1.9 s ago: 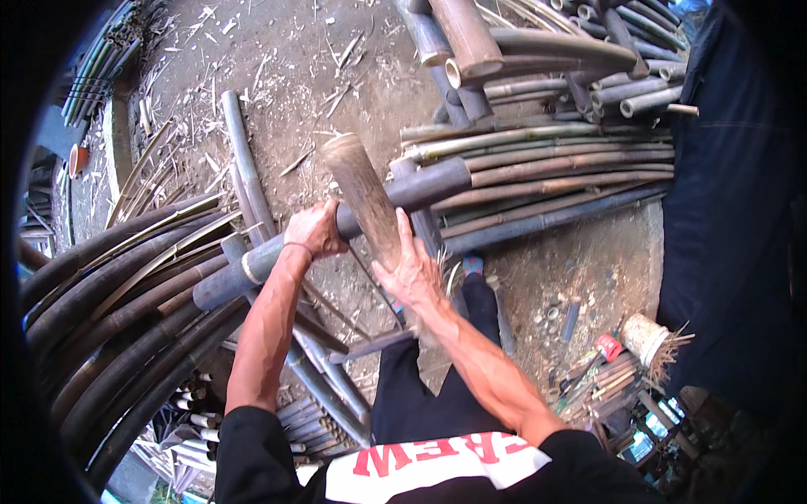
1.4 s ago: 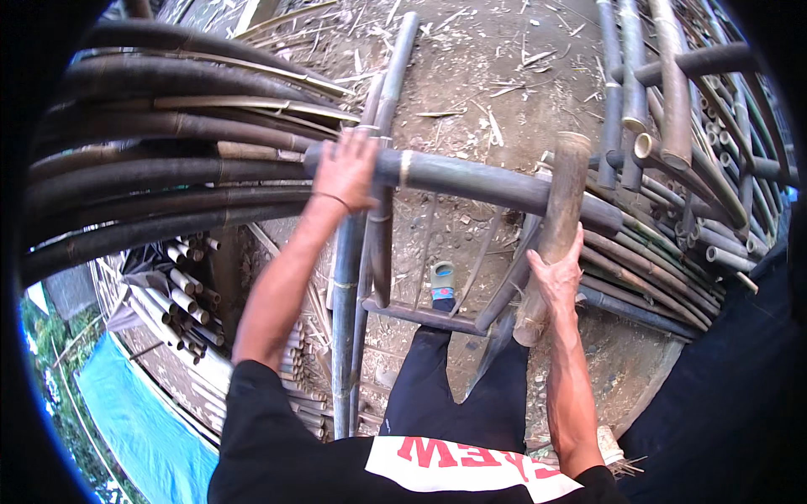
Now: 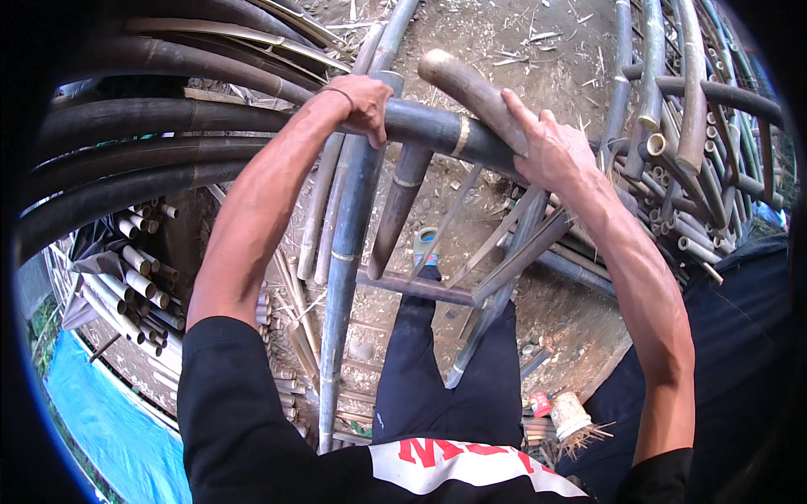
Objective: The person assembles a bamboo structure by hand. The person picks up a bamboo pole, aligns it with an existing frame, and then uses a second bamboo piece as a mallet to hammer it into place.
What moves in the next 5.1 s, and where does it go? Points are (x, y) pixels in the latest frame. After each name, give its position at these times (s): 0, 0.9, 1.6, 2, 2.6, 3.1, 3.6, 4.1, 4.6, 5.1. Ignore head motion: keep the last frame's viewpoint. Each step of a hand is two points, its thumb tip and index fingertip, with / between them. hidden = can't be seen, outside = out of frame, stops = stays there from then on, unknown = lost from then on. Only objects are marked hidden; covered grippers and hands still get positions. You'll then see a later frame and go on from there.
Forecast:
short tan bamboo mallet: (514, 126) (547, 214) (491, 51) (363, 58) (430, 60) (521, 150) (534, 146) (519, 158) (539, 146) (554, 188)
dark bamboo frame with thick crossbar: (451, 135) (443, 115) (484, 143) (472, 148) (474, 147) (471, 134) (479, 129) (461, 130) (462, 125) (470, 129)
left hand: (371, 144)/(376, 110) (353, 80)/(350, 59) (400, 90)/(364, 132) (383, 104)/(356, 137) (382, 105)/(361, 130) (405, 90)/(400, 119) (409, 88)/(399, 122) (403, 84)/(380, 131) (381, 262)/(354, 251) (407, 152)/(413, 107)
right hand: (526, 155)/(511, 90) (541, 222)/(541, 204) (522, 79)/(488, 24) (379, 66)/(345, 57) (445, 73)/(412, 45) (498, 149)/(514, 103) (501, 170)/(547, 121) (497, 165)/(534, 122) (515, 128)/(524, 110) (548, 184)/(558, 162)

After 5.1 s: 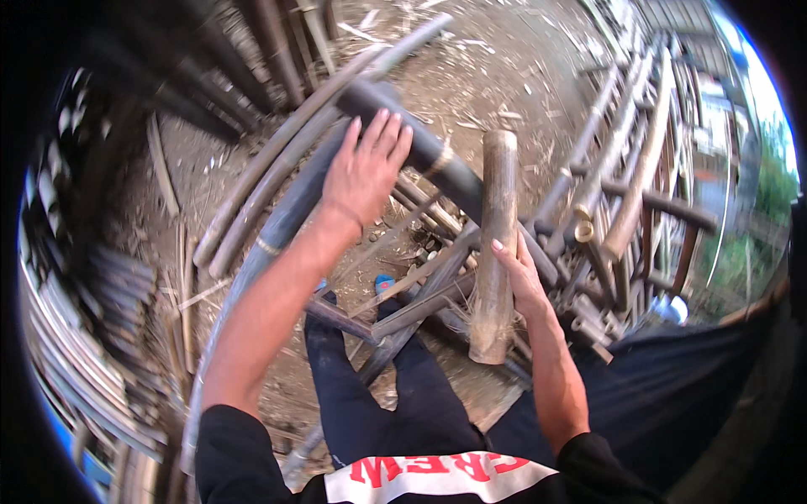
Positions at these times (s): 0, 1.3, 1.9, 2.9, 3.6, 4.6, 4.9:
short tan bamboo mallet: (497, 246) (404, 192) (425, 228) (573, 257) (562, 274) (549, 293) (531, 286)
dark bamboo frame with thick crossbar: (448, 170) (451, 211) (440, 212) (416, 209) (419, 212) (410, 231) (405, 217)
left hand: (378, 168)/(407, 129) (334, 146)/(369, 114) (317, 132)/(360, 103) (345, 92)/(308, 113) (354, 98)/(314, 121) (342, 106)/(317, 121) (337, 96)/(315, 116)
right hand: (497, 240)/(504, 225) (392, 220)/(415, 211) (419, 245)/(433, 229) (562, 270)/(569, 245) (554, 282)/(562, 251) (547, 288)/(553, 273) (523, 296)/(548, 274)

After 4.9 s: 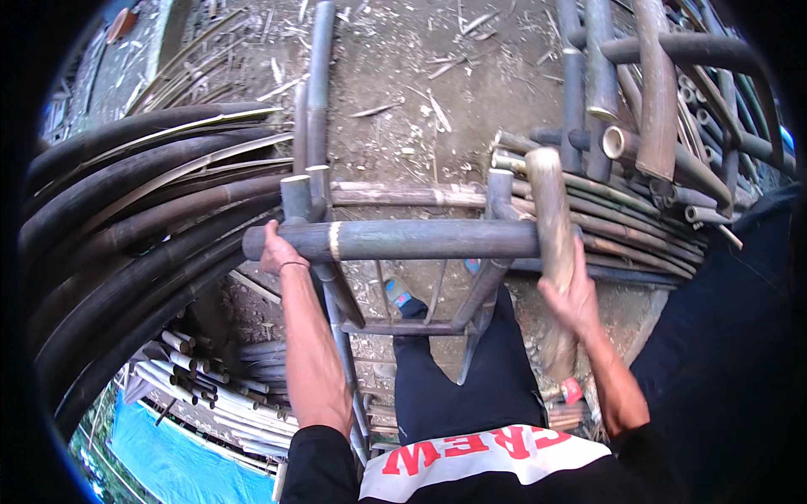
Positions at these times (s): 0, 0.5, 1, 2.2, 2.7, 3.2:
short tan bamboo mallet: (556, 258) (354, 265) (333, 287) (565, 253) (587, 251) hidden
left hand: (273, 216)/(280, 229) (279, 212)/(290, 230) (277, 216)/(277, 227) (226, 210)/(236, 212) (268, 211)/(276, 216) (274, 212)/(280, 217)
right hand: (541, 282)/(578, 232) (361, 303)/(384, 274) (350, 322)/(368, 282) (561, 260)/(565, 248) (536, 204)/(532, 201) (548, 195)/(556, 188)

